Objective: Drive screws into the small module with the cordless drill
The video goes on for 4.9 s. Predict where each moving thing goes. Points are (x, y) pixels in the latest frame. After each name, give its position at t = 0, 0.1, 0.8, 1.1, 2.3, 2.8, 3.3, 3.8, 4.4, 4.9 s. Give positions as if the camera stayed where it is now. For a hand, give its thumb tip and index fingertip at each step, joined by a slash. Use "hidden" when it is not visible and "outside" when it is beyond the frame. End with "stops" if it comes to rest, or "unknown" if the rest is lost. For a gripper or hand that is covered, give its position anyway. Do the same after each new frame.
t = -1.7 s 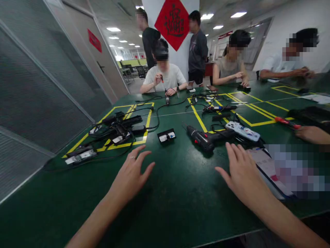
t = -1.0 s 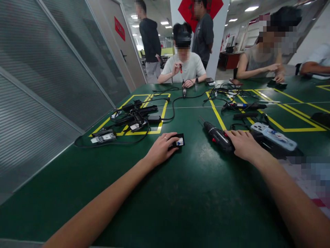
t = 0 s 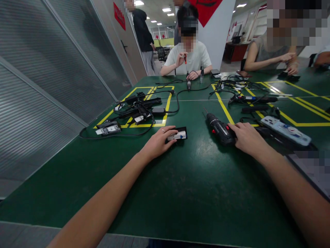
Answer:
small black and white module: (178, 134) (176, 133) (167, 136) (163, 137) (159, 142) (160, 142) (162, 142) (161, 143) (162, 143) (179, 139)
left hand: (175, 141)/(179, 132) (174, 139)/(177, 131) (166, 139)/(168, 137) (166, 140)/(164, 139) (162, 142)/(162, 142) (163, 142)/(162, 143) (163, 142)/(161, 143) (164, 142)/(162, 143) (164, 143)/(163, 144) (179, 143)/(179, 139)
right hand: (235, 136)/(228, 124) (231, 137)/(224, 122) (171, 149)/(169, 142) (168, 148)/(167, 144) (160, 143)/(161, 140) unknown

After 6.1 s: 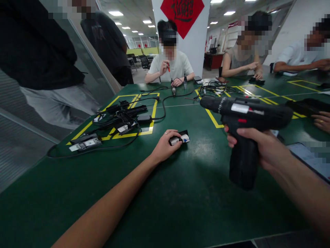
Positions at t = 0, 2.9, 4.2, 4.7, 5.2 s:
small black and white module: (179, 138) (192, 137) (193, 137) (193, 137) (192, 130)
black and red cordless drill: (249, 127) hidden hidden (254, 173) (244, 161)
left hand: (181, 142)/(182, 137) (195, 138)/(195, 137) (195, 142)/(195, 136) (195, 143)/(195, 136) (193, 135)/(194, 129)

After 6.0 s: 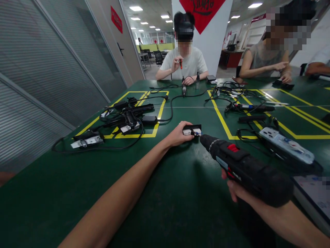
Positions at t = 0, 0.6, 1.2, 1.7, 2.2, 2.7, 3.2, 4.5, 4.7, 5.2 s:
black and red cordless drill: (247, 172) (257, 170) (257, 172) (256, 171) (256, 171) (257, 171) (258, 173) (261, 175) (260, 175) (259, 173)
left hand: (193, 137)/(192, 125) (198, 135)/(197, 126) stops
right hand: (226, 179)/(230, 180) (235, 172)/(230, 175) (233, 171)/(233, 183) (233, 171)/(234, 185) (234, 171)/(233, 183) (235, 172)/(240, 192) (236, 174)/(234, 180) (235, 176)/(233, 183) (235, 175)/(234, 182) (234, 175)/(231, 182)

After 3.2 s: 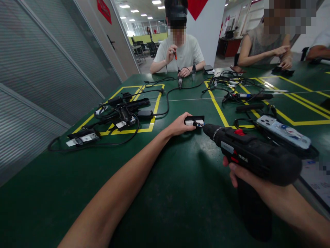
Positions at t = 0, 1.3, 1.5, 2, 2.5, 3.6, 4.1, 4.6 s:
right hand: (230, 162)/(229, 168) (229, 164)/(228, 171) (230, 163)/(229, 170) (229, 163)/(226, 170) (231, 163)/(230, 176) (229, 163)/(230, 175) (229, 162)/(233, 179) (230, 163)/(235, 181)

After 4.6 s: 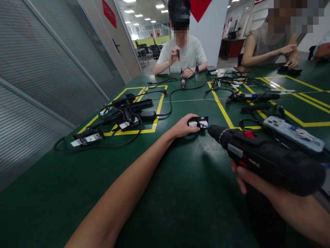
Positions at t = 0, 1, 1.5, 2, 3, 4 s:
right hand: (238, 167)/(243, 186) (236, 165)/(235, 174) (238, 166)/(244, 187) (237, 167)/(241, 184) (237, 165)/(239, 182) (237, 166)/(234, 174)

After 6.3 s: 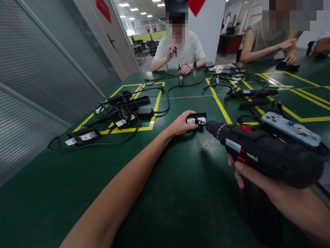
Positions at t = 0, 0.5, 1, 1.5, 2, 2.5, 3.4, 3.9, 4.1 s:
right hand: (235, 161)/(232, 168) (232, 167)/(226, 158) unknown

